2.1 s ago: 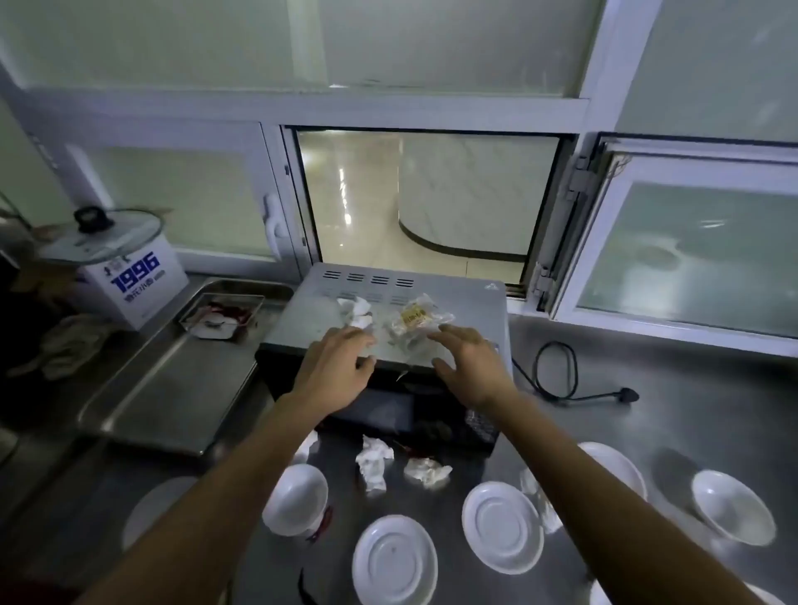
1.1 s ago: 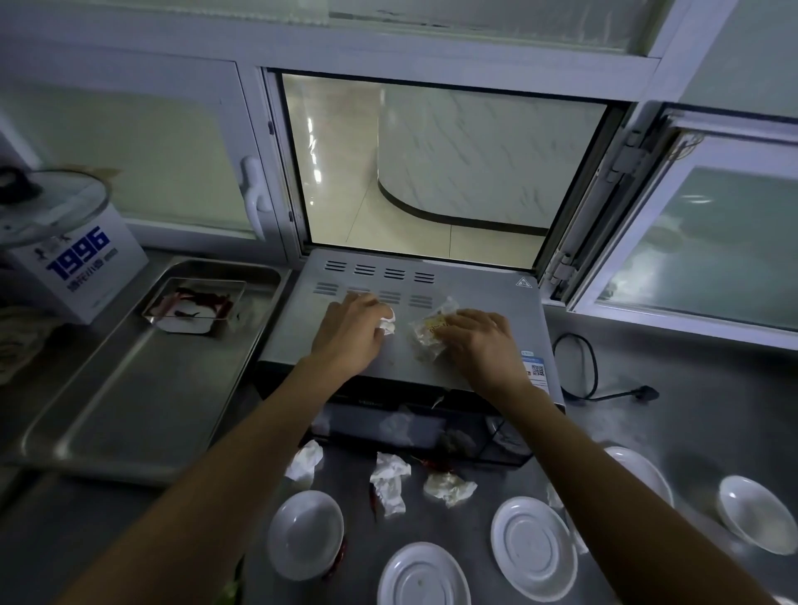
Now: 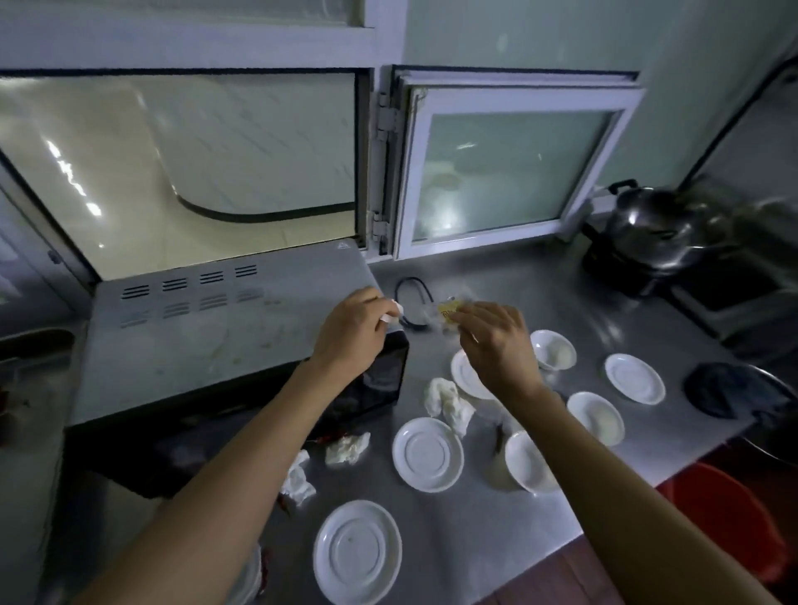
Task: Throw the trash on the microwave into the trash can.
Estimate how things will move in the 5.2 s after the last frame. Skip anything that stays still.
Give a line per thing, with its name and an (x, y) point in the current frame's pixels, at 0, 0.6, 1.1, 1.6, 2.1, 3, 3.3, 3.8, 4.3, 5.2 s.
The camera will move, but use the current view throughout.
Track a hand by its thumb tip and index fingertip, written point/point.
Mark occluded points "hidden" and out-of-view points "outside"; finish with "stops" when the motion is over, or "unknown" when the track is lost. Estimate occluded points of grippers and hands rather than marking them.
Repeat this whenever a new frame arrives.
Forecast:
crumpled white tissue: (393, 313) (657, 443) outside (769, 522) (792, 513) (711, 514) (676, 521) (652, 523) stops
clear plastic wrapper with yellow print: (448, 312) (723, 479) outside outside outside (745, 567) (705, 565) (684, 561) (679, 543) (679, 543)
left hand: (381, 324)/(393, 315) (668, 447)/(691, 453) outside outside outside (765, 495)/(777, 503) (726, 501)/(737, 509) (702, 505)/(709, 511) (733, 504)/(731, 504) outside
right hand: (472, 328)/(458, 321) (782, 516)/(765, 497) outside outside outside outside (772, 554)/(757, 541) (745, 547)/(732, 537) (767, 547)/(763, 536) outside

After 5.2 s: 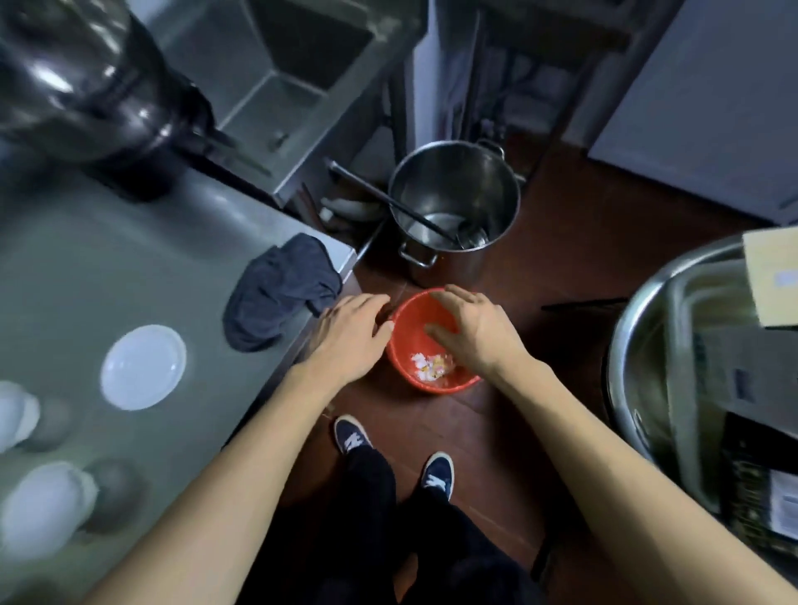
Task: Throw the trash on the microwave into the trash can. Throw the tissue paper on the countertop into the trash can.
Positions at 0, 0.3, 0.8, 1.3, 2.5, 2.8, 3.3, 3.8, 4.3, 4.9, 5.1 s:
left hand: (390, 320)/(385, 293) (294, 333)/(283, 303) outside outside outside outside outside outside outside outside outside
right hand: (427, 329)/(432, 291) (344, 326)/(343, 288) (68, 470)/(46, 415) outside outside outside outside outside outside outside outside

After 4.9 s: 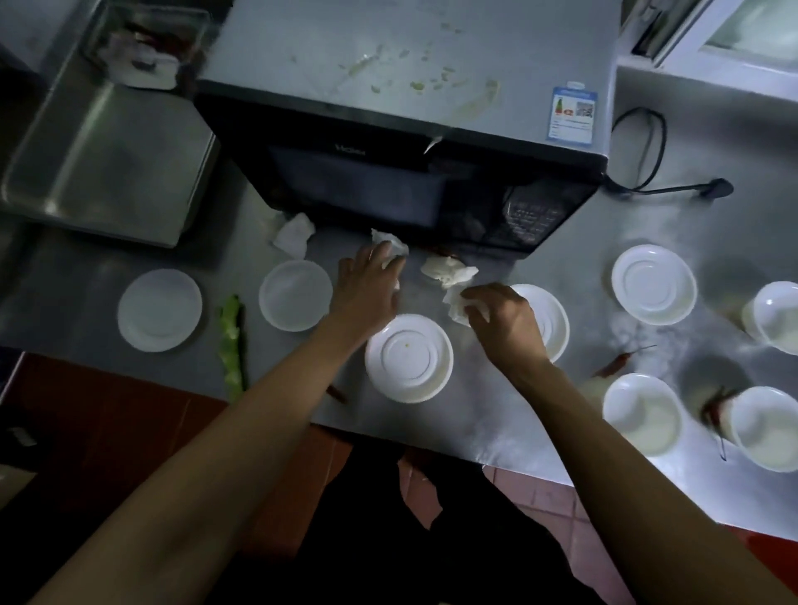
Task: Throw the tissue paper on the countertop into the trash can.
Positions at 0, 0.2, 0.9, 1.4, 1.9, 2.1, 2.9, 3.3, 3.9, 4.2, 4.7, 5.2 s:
large crumpled white tissue: (460, 303) (450, 299) (454, 301) (537, 346) (741, 568) outside outside outside outside outside outside (734, 584)
long crumpled white tissue: (390, 250) (393, 252) (410, 260) (496, 305) (697, 503) (785, 596) outside outside outside outside (795, 603) (729, 555)
left hand: (392, 296)/(399, 262) (386, 287)/(398, 255) (391, 266)/(403, 263) (477, 305)/(497, 302) (693, 507)/(708, 518) outside outside outside outside outside outside outside
right hand: (476, 310)/(469, 296) (467, 306)/(458, 293) (468, 306)/(461, 293) (555, 360)/(548, 349) outside/(771, 594) outside outside outside outside outside outside outside

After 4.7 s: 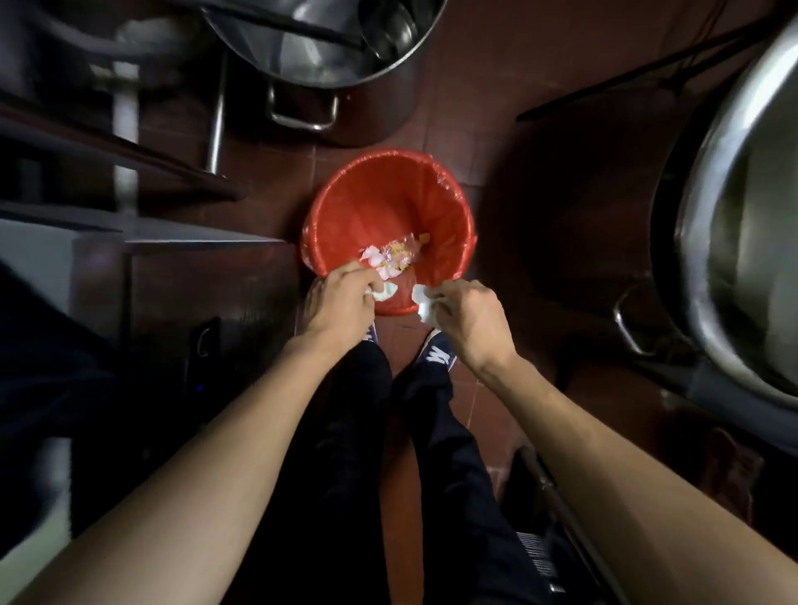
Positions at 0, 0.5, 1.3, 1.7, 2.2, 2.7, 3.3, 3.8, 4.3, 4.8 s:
large crumpled white tissue: (424, 301) (411, 266) (403, 267) (403, 267) (403, 267) (403, 267) hidden hidden hidden hidden
long crumpled white tissue: (384, 291) (381, 264) (383, 268) (383, 268) (383, 268) (383, 268) hidden hidden hidden hidden
left hand: (362, 293)/(381, 292) (363, 258)/(378, 255) (373, 276)/(374, 261) (371, 310)/(359, 262) outside unknown
right hand: (442, 308)/(427, 292) (418, 266)/(411, 253) (438, 277)/(430, 253) (470, 303)/(463, 239) unknown

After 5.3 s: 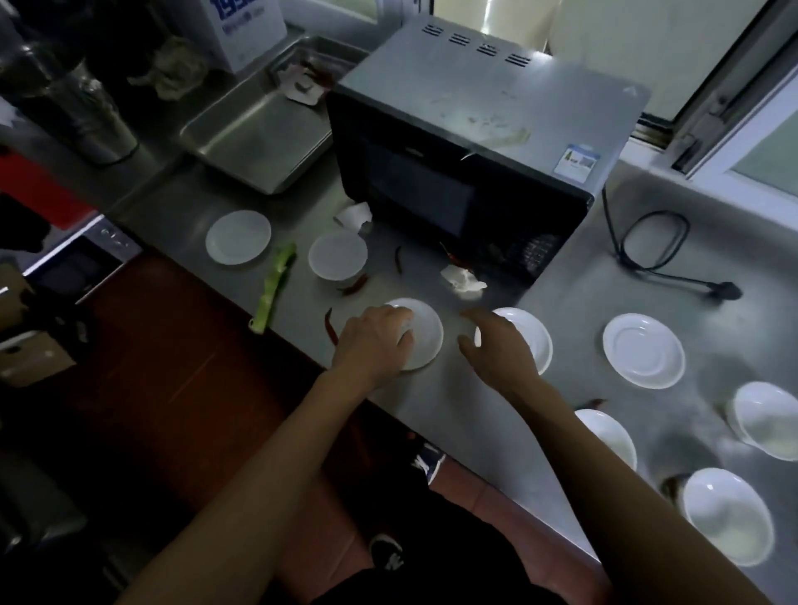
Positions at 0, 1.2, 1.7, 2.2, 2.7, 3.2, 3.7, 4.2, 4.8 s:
stained crumpled tissue: (463, 281) (435, 269) (385, 232) (372, 228) (391, 234) (479, 335) outside outside outside
small crumpled white tissue: (354, 217) (354, 217) (360, 212) (364, 221) (378, 212) (459, 305) (613, 541) outside outside
left hand: (408, 332)/(406, 310) (380, 238)/(386, 233) (350, 216)/(359, 205) (343, 217)/(357, 215) (357, 208)/(370, 206) (440, 296)/(456, 298) (581, 505)/(610, 527) outside outside
right hand: (461, 340)/(462, 314) (446, 271)/(441, 268) (390, 236)/(389, 234) (381, 231)/(377, 224) (398, 235)/(398, 233) (485, 356)/(484, 341) outside outside outside

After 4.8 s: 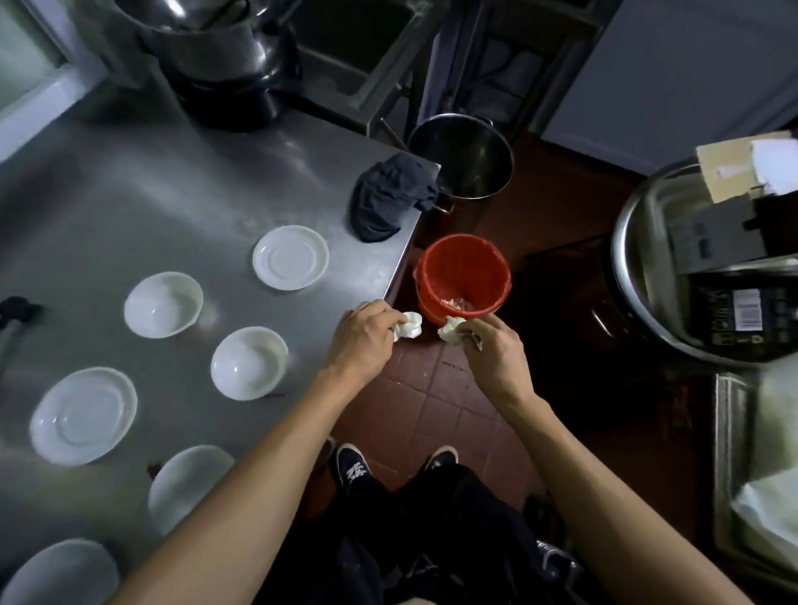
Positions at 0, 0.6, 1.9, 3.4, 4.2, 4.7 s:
stained crumpled tissue: (453, 329) (506, 266) (479, 285) (465, 299) (465, 299) hidden
small crumpled white tissue: (408, 326) (473, 252) (453, 278) (453, 298) (453, 298) hidden
left hand: (381, 333)/(399, 323) (470, 236)/(483, 233) (458, 255)/(466, 253) (510, 211)/(509, 204) (504, 193)/(490, 181) (398, 279)/(380, 267)
right hand: (467, 341)/(459, 333) (536, 256)/(529, 254) (496, 265)/(490, 264) (557, 201)/(551, 206) (558, 192)/(545, 176) (460, 255)/(432, 237)

